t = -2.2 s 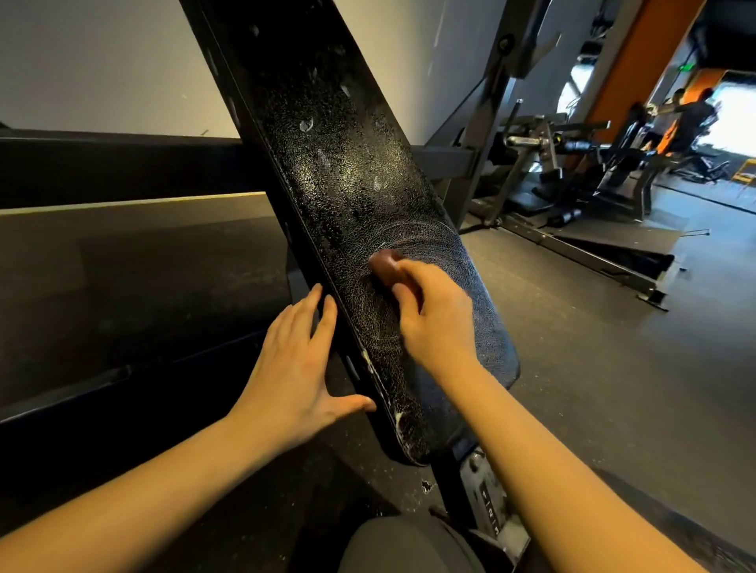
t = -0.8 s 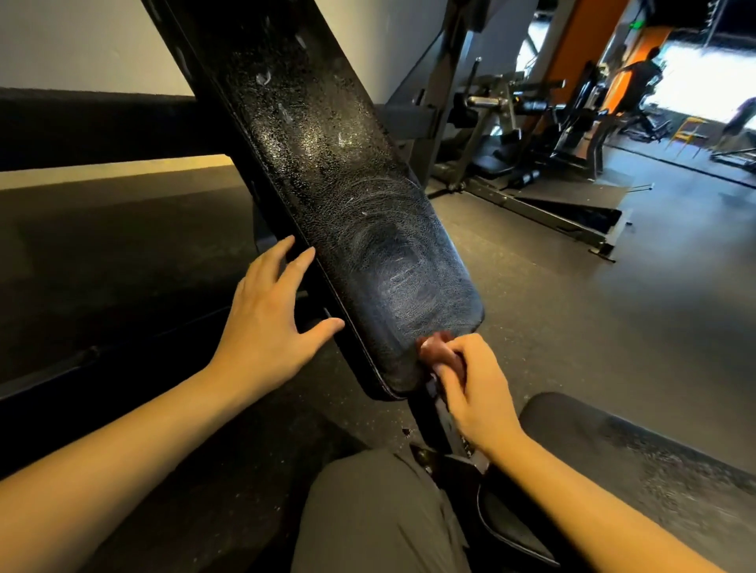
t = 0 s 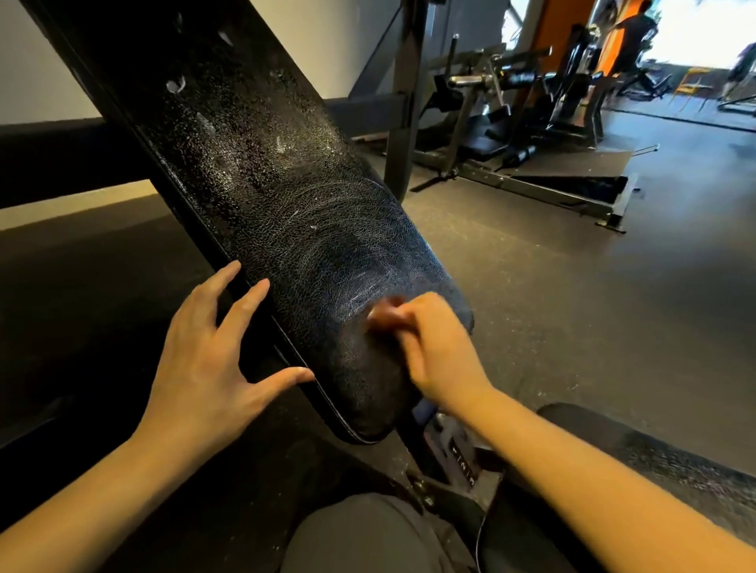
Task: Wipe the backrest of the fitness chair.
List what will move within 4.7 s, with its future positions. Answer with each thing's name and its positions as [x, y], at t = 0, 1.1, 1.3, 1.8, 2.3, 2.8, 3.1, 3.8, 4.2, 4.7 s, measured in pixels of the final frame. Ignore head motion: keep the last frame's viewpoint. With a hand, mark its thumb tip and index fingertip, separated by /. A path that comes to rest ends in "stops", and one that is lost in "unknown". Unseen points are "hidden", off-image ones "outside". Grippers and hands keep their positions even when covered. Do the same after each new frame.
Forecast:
dark red cleaning cloth: [384, 314] [285, 248] [365, 192] [347, 175] [285, 192] [269, 204] [351, 173] [253, 173] [210, 151] [342, 131]
left hand: [308, 373]/[265, 285] [293, 346]/[228, 245] [293, 343]/[227, 244] [293, 344]/[228, 244] [292, 343]/[227, 242] [293, 343]/[226, 242] [252, 340]/[210, 250] [212, 116]/[203, 109] [154, 83]/[164, 90] [191, 116]/[179, 97]
right hand: [399, 329]/[391, 315] [305, 266]/[303, 254] [374, 200]/[376, 194] [352, 190]/[358, 185] [296, 208]/[301, 199] [286, 223]/[287, 212] [362, 183]/[367, 175] [262, 133]/[230, 135] [209, 119]/[148, 148] [334, 119]/[349, 112]

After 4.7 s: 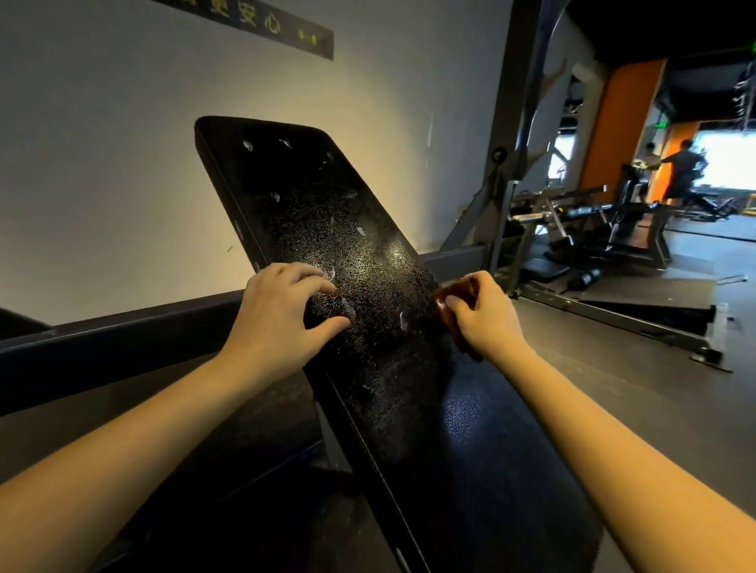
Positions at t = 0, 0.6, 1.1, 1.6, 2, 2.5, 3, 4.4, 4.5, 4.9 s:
dark red cleaning cloth: [455, 307] [437, 316] [405, 291] [400, 287] [309, 285] [315, 262] [353, 227] [345, 283] [314, 313] [320, 322]
left hand: [351, 317]/[336, 293] [317, 339]/[301, 273] [309, 339]/[282, 253] [303, 320]/[278, 235] [301, 320]/[276, 238] [300, 320]/[275, 236] [303, 321]/[275, 236] [303, 319]/[274, 234] [302, 321]/[272, 241] [314, 344]/[272, 249]
right hand: [450, 299]/[461, 290] [428, 321]/[435, 319] [396, 291]/[403, 288] [399, 290]/[398, 284] [305, 288]/[307, 281] [308, 261]/[319, 258] [350, 227]/[348, 225] [342, 280]/[346, 278] [309, 321]/[309, 307] [318, 323]/[322, 311]

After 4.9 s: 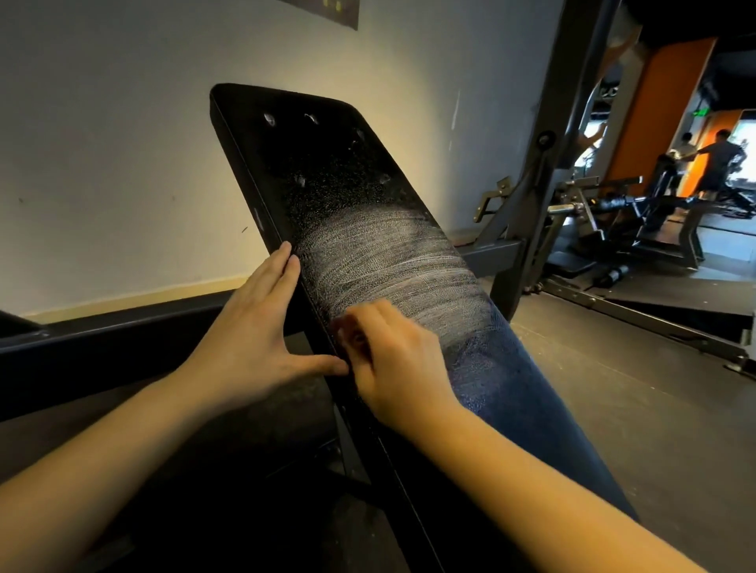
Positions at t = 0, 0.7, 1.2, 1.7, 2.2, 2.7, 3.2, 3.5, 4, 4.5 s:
dark red cleaning cloth: [351, 334] [514, 317] [497, 308] [491, 321] [502, 316] [482, 280] [460, 249] [392, 305] [358, 308] [350, 345]
left hand: [348, 367]/[297, 244] [349, 349]/[302, 266] [348, 345]/[301, 268] [349, 346]/[300, 269] [349, 345]/[300, 270] [348, 344]/[300, 270] [312, 286]/[281, 235] [310, 286]/[283, 232] [311, 292]/[283, 232] [292, 286]/[282, 233]
right hand: [350, 337]/[354, 321] [509, 316]/[513, 316] [493, 304]/[495, 306] [486, 319]/[491, 320] [498, 316]/[501, 318] [477, 280]/[483, 282] [454, 249]/[460, 252] [382, 305]/[382, 297] [349, 312]/[348, 300] [338, 349]/[331, 333]

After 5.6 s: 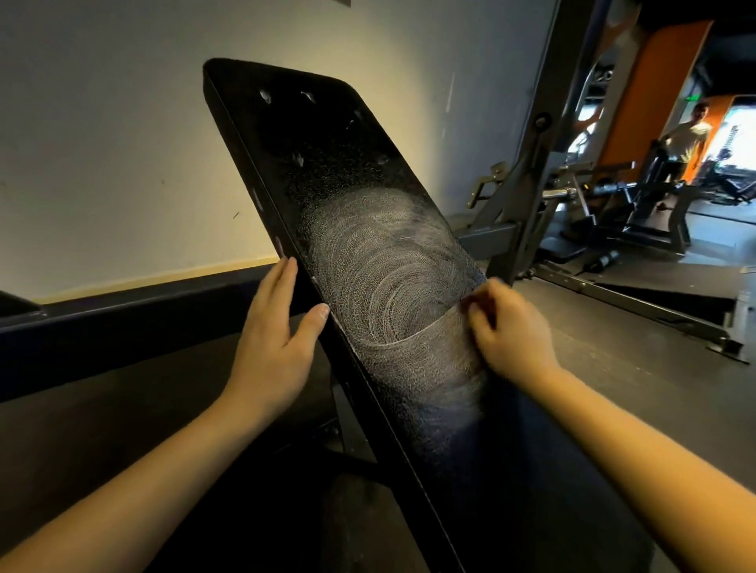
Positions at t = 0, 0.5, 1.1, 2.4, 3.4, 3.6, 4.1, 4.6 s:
dark red cleaning cloth: [480, 307] [505, 289] [416, 281] [358, 311] [413, 195] [368, 201] [435, 197] [417, 201]
left hand: [321, 304]/[294, 254] [337, 311]/[298, 263] [333, 311]/[299, 262] [313, 268]/[284, 230] [295, 237]/[270, 190] stops
right hand: [470, 303]/[475, 300] [500, 288]/[506, 288] [408, 286]/[410, 280] [363, 318]/[349, 293] [410, 197]/[406, 192] [371, 207]/[364, 198] [436, 203]/[435, 193] [416, 204]/[413, 196]

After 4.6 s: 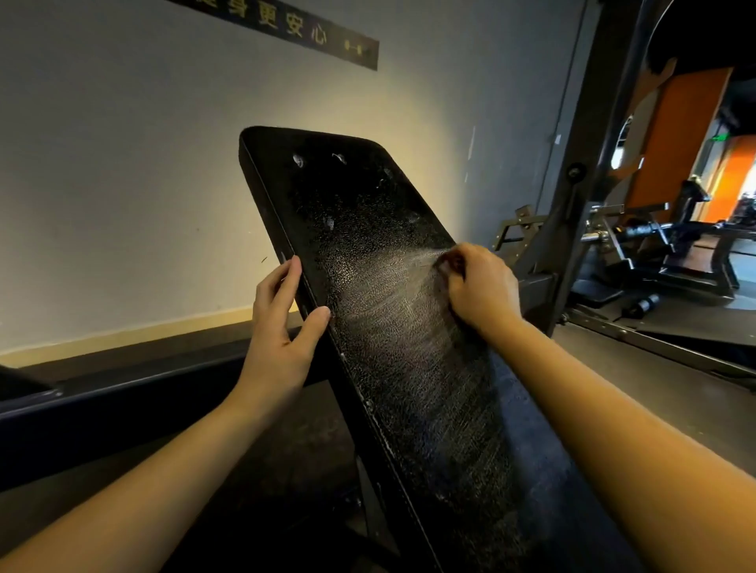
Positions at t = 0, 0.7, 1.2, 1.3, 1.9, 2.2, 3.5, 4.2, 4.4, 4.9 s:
dark red cleaning cloth: [451, 262] [366, 365] [426, 449] [519, 404] [540, 380] [536, 411] [502, 328] [485, 378] [475, 393] [487, 418]
left hand: [322, 308]/[300, 257] [321, 304]/[299, 259] [373, 425]/[329, 326] [401, 447]/[331, 326] [413, 493]/[330, 329] [408, 491]/[331, 329] [408, 493]/[330, 325] [413, 491]/[327, 326] [435, 415]/[392, 303] [436, 408]/[415, 384]
right hand: [451, 265]/[447, 256] [358, 375]/[349, 352] [425, 456]/[406, 425] [504, 403]/[498, 384] [536, 386]/[537, 375] [523, 403]/[515, 389] [486, 327]/[487, 322] [480, 332]/[478, 332] [474, 338]/[460, 340] [481, 398]/[520, 359]

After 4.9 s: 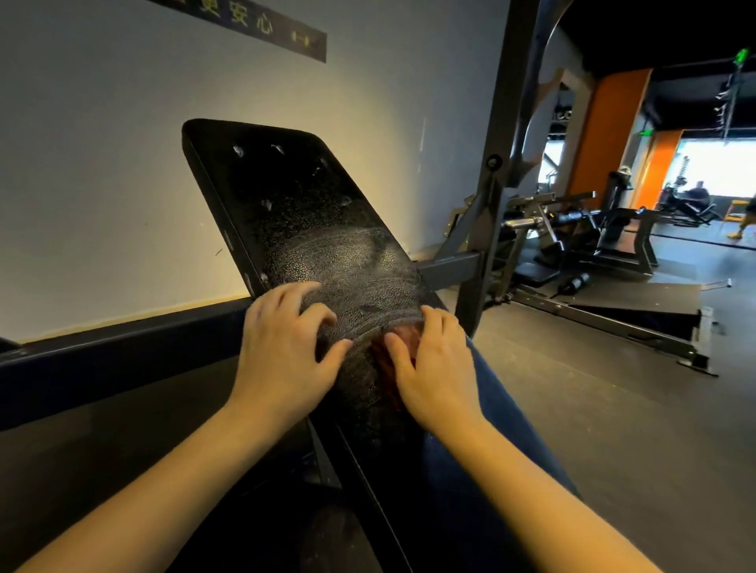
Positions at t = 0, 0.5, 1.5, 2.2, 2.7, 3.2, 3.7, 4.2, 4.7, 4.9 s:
dark red cleaning cloth: [396, 352] [452, 342] [367, 312] [391, 252] [363, 225] [339, 212] [333, 204] [295, 225] [288, 198] [361, 199]
left hand: [351, 342]/[336, 327] [323, 364]/[303, 327] [302, 334]/[283, 298] [264, 270]/[244, 240] [244, 245]/[237, 218] [240, 242]/[234, 213] [325, 193]/[312, 194] [265, 185]/[274, 185] [262, 172]/[251, 176] [230, 165]/[223, 162]
right hand: [389, 335]/[422, 308] [439, 357]/[438, 333] [340, 334]/[335, 297] [389, 254]/[389, 235] [352, 229]/[354, 213] [322, 214]/[322, 200] [357, 173]/[334, 180] [310, 208]/[298, 202] [277, 161]/[290, 166] [349, 170]/[358, 176]

